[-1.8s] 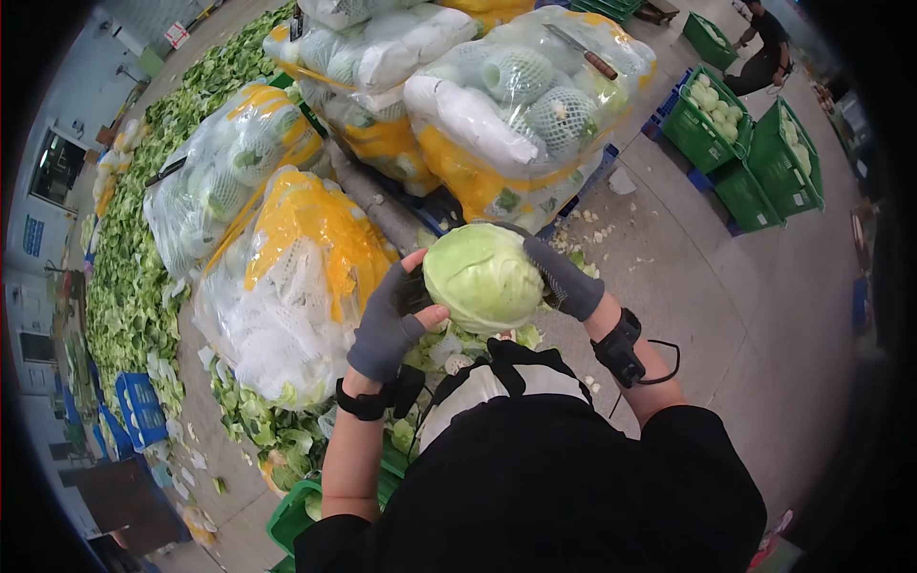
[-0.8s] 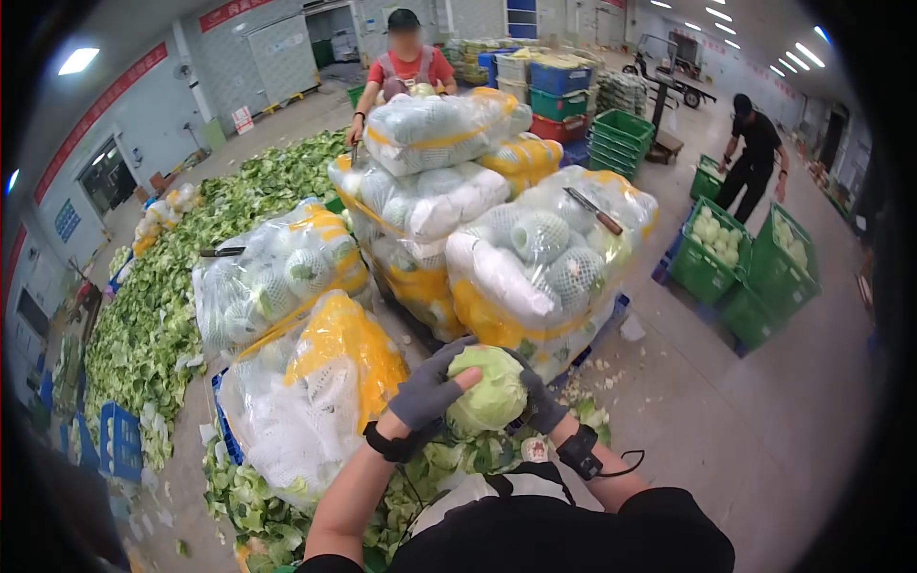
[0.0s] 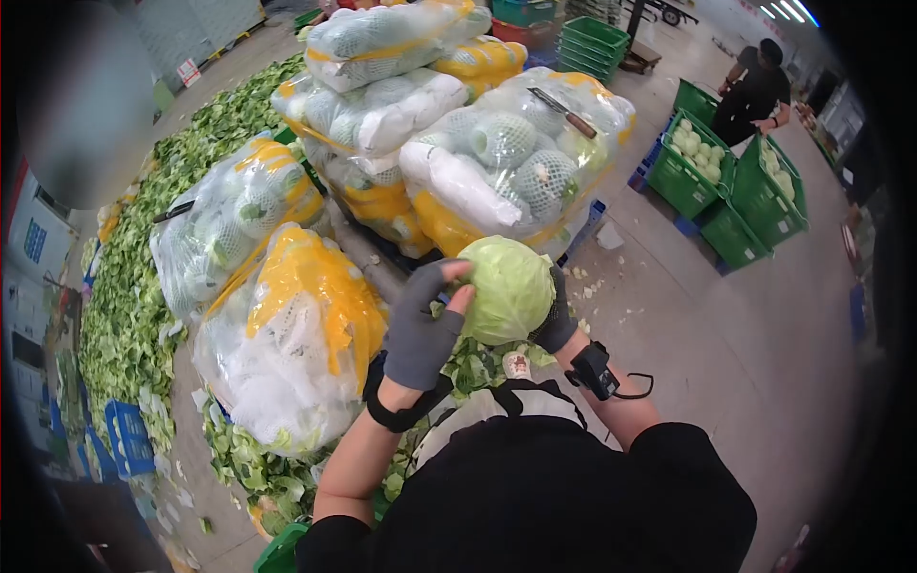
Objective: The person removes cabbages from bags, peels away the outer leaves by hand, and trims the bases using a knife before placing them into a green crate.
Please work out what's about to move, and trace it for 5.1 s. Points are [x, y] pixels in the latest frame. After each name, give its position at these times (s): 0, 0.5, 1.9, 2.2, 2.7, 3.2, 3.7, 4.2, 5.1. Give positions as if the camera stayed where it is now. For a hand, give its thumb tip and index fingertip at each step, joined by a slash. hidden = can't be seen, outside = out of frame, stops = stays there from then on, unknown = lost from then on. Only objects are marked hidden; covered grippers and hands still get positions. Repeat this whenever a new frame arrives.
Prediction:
pale green cabbage: [504, 289] [517, 270] [521, 242] [514, 237] [523, 231] [525, 233] [520, 249] [502, 222] [547, 137]
pale cabbage leaf: hidden hidden hidden hidden hidden [488, 322] [504, 351] hidden hidden
left hand: [467, 293]/[452, 251] [508, 324]/[502, 284] [533, 291]/[530, 236] [529, 299]/[526, 248] [526, 281]/[531, 245] [507, 318]/[491, 268] [487, 351]/[495, 337] [501, 214]/[489, 184] [556, 161]/[527, 114]
right hand: [552, 258]/[503, 255] [569, 252]/[529, 243] [561, 233]/[520, 225] [557, 232]/[512, 227] [569, 225]/[526, 217] [566, 223]/[523, 208] [555, 249]/[525, 234] [533, 217]/[510, 231] [568, 122]/[572, 116]

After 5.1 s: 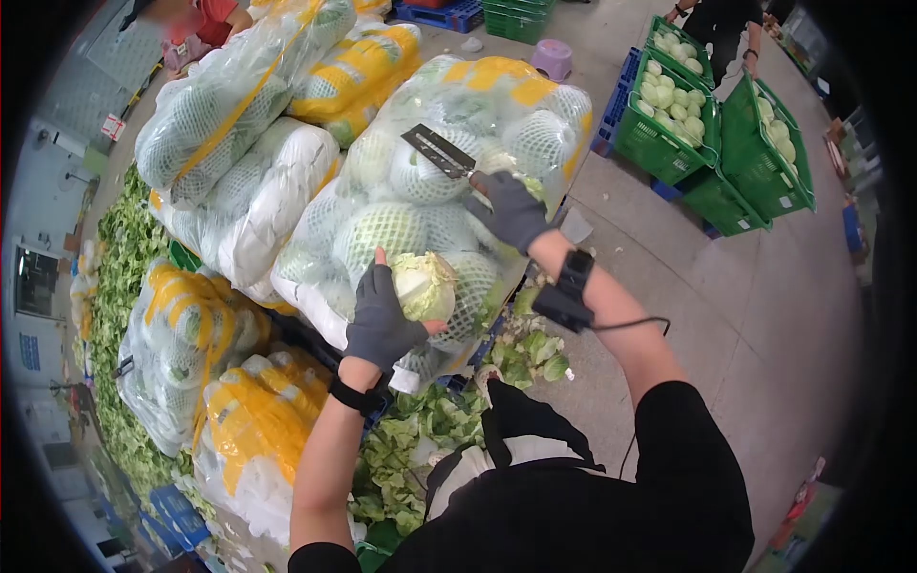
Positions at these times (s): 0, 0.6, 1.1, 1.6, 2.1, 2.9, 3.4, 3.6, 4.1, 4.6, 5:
pale green cabbage: [421, 288] [432, 299] [458, 310] [461, 317] [471, 332] [479, 325] [472, 336] [472, 338] [472, 332] [397, 330] [337, 380]
wooden-handled knife: [456, 162] [504, 241] [498, 297] [498, 291] [499, 300] [507, 299] [490, 282] [496, 293] [501, 296] [454, 255] [426, 135]
left hand: [441, 331]/[380, 252] [454, 336]/[390, 275] [482, 350]/[425, 288] [491, 349]/[435, 299] [491, 361]/[449, 313] [491, 355]/[464, 300] [494, 361]/[468, 321] [487, 363]/[461, 318] [491, 359]/[458, 311] [390, 363]/[374, 313] [301, 410]/[329, 366]
right hand: [465, 211]/[474, 186] [510, 292]/[522, 271] [515, 346]/[524, 323] [527, 331]/[531, 315] [520, 350]/[523, 335] [523, 349]/[528, 345] [514, 329]/[519, 318] [509, 347]/[514, 335] [518, 348]/[528, 335] [482, 304]/[491, 286] [447, 173]/[456, 158]

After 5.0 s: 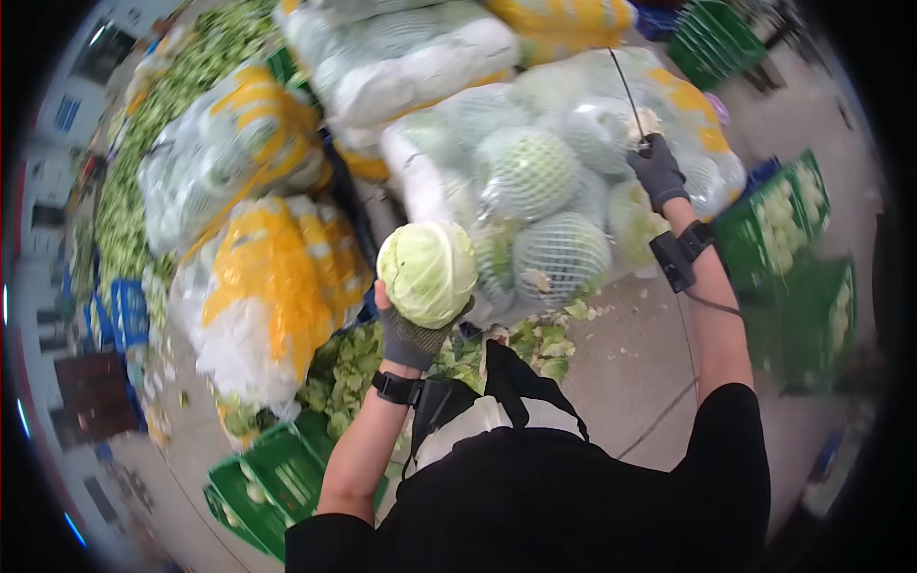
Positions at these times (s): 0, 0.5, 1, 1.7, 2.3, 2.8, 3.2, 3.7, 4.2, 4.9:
pale green cabbage: [427, 272] [370, 337] [237, 481] hidden hidden hidden hidden hidden hidden hidden
wooden-handled knife: [633, 112] [588, 154] stops
large green cabbage: hidden hidden hidden hidden hidden hidden [239, 282] [202, 309] [200, 321] [171, 353]
white foam net sleeve: hidden hidden hidden hidden hidden hidden hidden [244, 272] [241, 286] [195, 345]
clear and yellow plastic bag: [269, 301] [269, 301] [269, 301] [269, 301] [256, 294] [281, 285] [279, 293] [269, 293] [267, 299] [229, 320]
left hand: [371, 283]/[422, 253] [330, 345]/[365, 315] [235, 493]/[236, 472] [249, 325]/[243, 311] [234, 278]/[232, 265] [277, 224]/[278, 217] [228, 281]/[237, 275] [190, 310]/[199, 295] [191, 321]/[195, 310] [160, 362]/[165, 345]
right hand: [628, 155]/[639, 147] [384, 308]/[368, 262] [316, 394]/[319, 386] [268, 321]/[265, 302] [247, 223]/[251, 214] [315, 233]/[323, 222] [302, 237]/[311, 226] [270, 230]/[280, 217] [266, 246]/[277, 231] [219, 306]/[219, 287]

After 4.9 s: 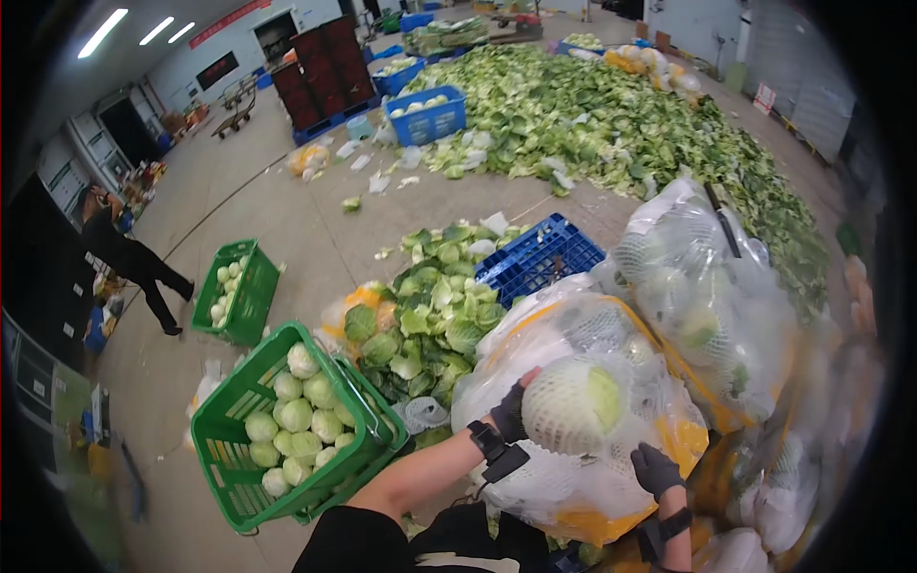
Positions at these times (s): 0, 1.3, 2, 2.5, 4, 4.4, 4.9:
large green cabbage: [572, 405] [433, 488] [458, 479] [423, 539] outside [488, 559] [501, 533]
white foam net sleeve: [562, 407] [494, 478] [690, 378] stops
clear and yellow plastic bag: [580, 423] [595, 401] stops
green cabbage leaf: hidden hidden hidden hidden [536, 532] [512, 504] [489, 481]
left hand: [538, 367]/[572, 379] [399, 463]/[442, 466] [402, 512]/[457, 433] [373, 552]/[407, 521] [489, 518]/[511, 525] [470, 524]/[499, 520] [466, 464]/[481, 468]
right hand: [632, 457]/[645, 438] [502, 550]/[511, 532] [539, 486]/[493, 457] [499, 544]/[474, 504] outside outside/[523, 557] [537, 547]/[527, 518]

